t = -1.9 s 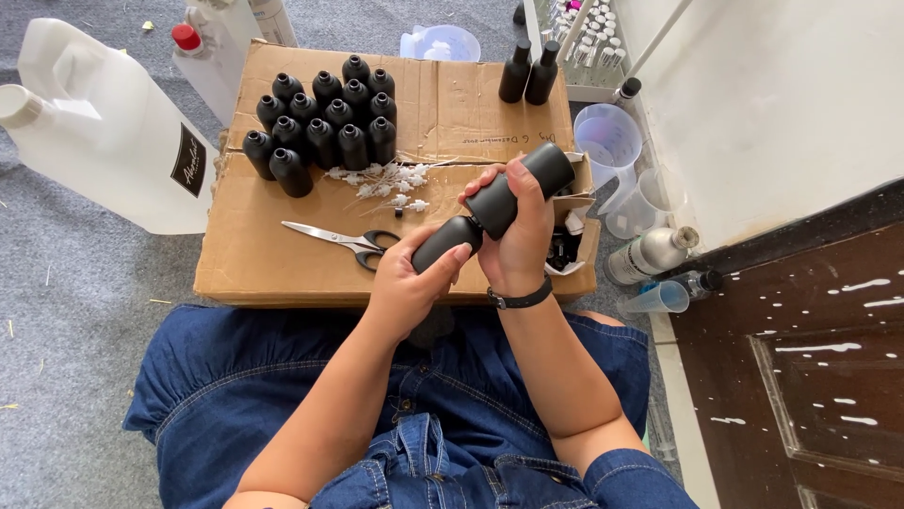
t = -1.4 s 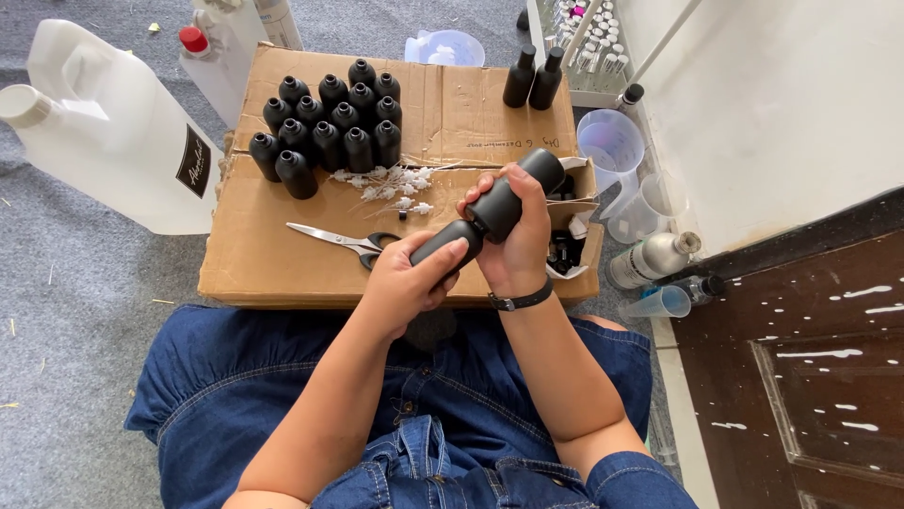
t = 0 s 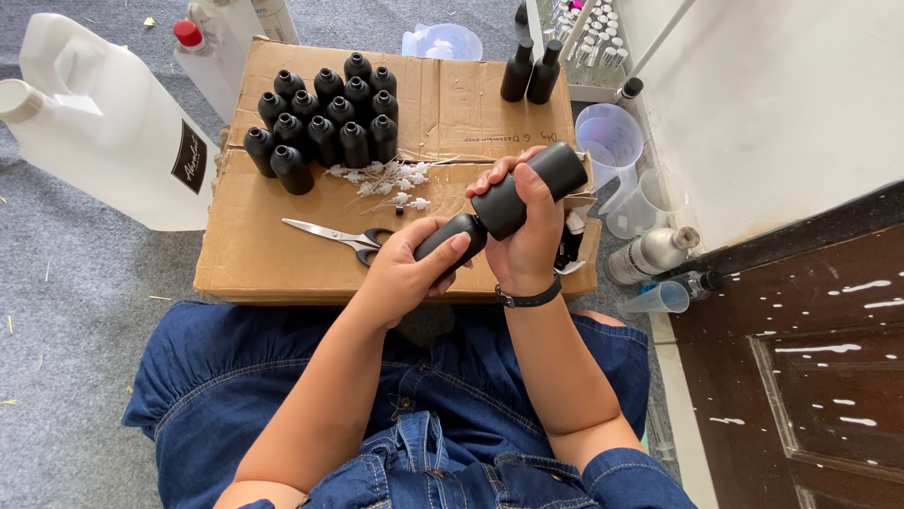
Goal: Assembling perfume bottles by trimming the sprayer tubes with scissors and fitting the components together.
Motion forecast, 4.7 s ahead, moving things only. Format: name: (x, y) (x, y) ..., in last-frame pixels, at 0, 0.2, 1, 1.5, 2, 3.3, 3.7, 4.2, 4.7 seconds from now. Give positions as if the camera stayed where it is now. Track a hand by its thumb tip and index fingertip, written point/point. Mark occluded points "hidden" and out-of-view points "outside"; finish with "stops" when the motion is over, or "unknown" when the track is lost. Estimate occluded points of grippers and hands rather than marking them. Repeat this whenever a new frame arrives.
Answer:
matte black perfume bottle: (451, 243) (445, 239) (446, 246) (446, 245) (452, 240) (445, 252) (449, 249) (400, 222) (387, 231)
black cylindrical collar press tool: (528, 189) (527, 192) (525, 196) (518, 190) (531, 187) (507, 195) (516, 194) (500, 185) (461, 219)
left hand: (464, 235)/(468, 233) (469, 242)/(457, 227) (456, 234)/(460, 227) (474, 250)/(454, 225) (440, 219)/(458, 227) (469, 275)/(459, 253) (479, 267)/(463, 241) (427, 237)/(420, 217) (365, 217)/(398, 195)
right hand: (526, 164)/(527, 159) (529, 167)/(526, 163) (525, 167)/(525, 167) (508, 164)/(507, 166) (530, 156)/(528, 161) (497, 170)/(498, 172) (512, 166)/(508, 172) (482, 159)/(508, 142) (451, 237)/(460, 195)

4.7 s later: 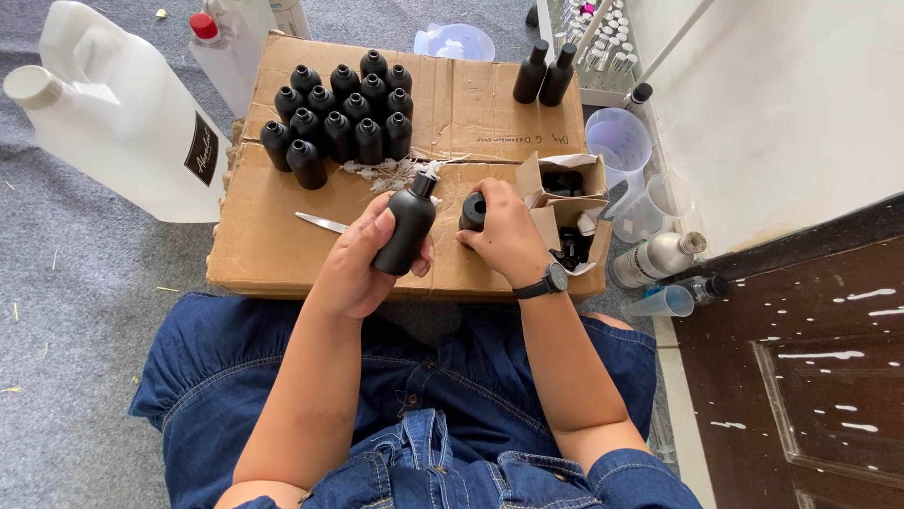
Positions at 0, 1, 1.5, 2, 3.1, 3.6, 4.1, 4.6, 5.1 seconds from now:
matte black perfume bottle: (404, 229) (465, 194) (468, 179) (438, 186) stops
left hand: (383, 214)/(416, 194) (458, 188)/(468, 150) (454, 197)/(450, 169) (422, 199)/(409, 161) (425, 213)/(403, 151) (417, 202)/(402, 154) (416, 206)/(399, 156) (420, 207)/(405, 150) (420, 204)/(406, 145)
right hand: (462, 238)/(473, 196) (482, 192)/(474, 174) (487, 197)/(493, 167) (489, 190)/(495, 162) (474, 203)/(487, 181) (474, 201)/(486, 184) (473, 199)/(486, 179) stops

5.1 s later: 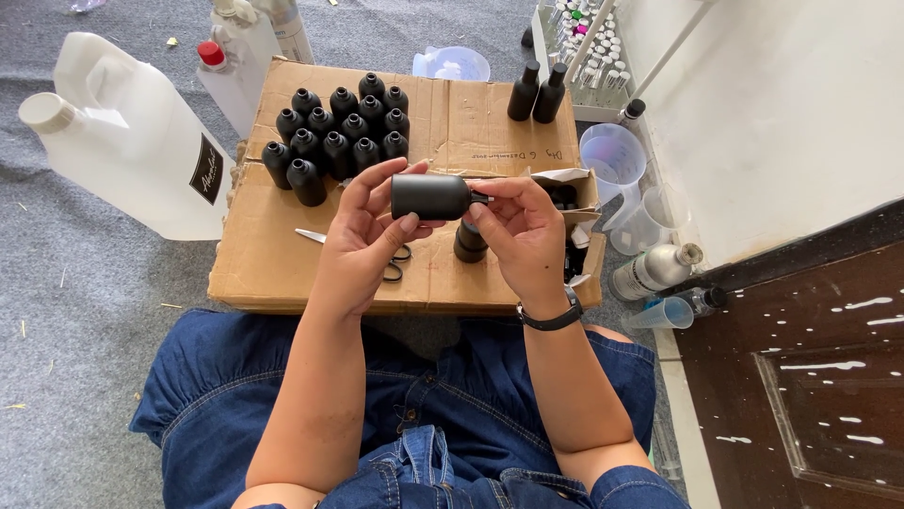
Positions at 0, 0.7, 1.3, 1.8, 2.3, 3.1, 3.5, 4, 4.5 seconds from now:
left hand: (415, 215)/(400, 159) (413, 219)/(400, 163) (414, 221)/(403, 166) (414, 224)/(401, 172) (418, 225)/(400, 167) (413, 221)/(395, 166) (415, 223)/(396, 173) (409, 217)/(385, 170) (423, 232)/(399, 179)
right hand: (468, 207)/(476, 185) (473, 205)/(478, 188) (473, 204)/(478, 187) (476, 204)/(477, 182) (480, 202)/(485, 185) (472, 207)/(482, 183) (476, 204)/(485, 186) (468, 207)/(486, 170) (475, 202)/(486, 171)

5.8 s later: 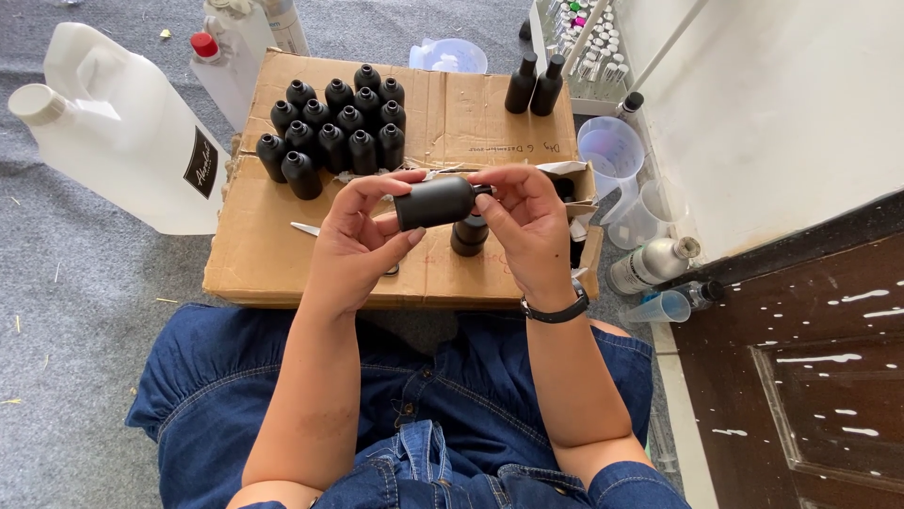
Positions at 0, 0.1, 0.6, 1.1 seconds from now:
matte black perfume bottle: (438, 202) (437, 204) (424, 221) (314, 184)
left hand: (425, 231)/(402, 186) (425, 233)/(403, 193) (433, 252)/(423, 198) (310, 187)/(311, 173)
right hand: (477, 196)/(482, 176) (478, 195)/(481, 169) (456, 208)/(455, 181) (392, 222)/(380, 200)

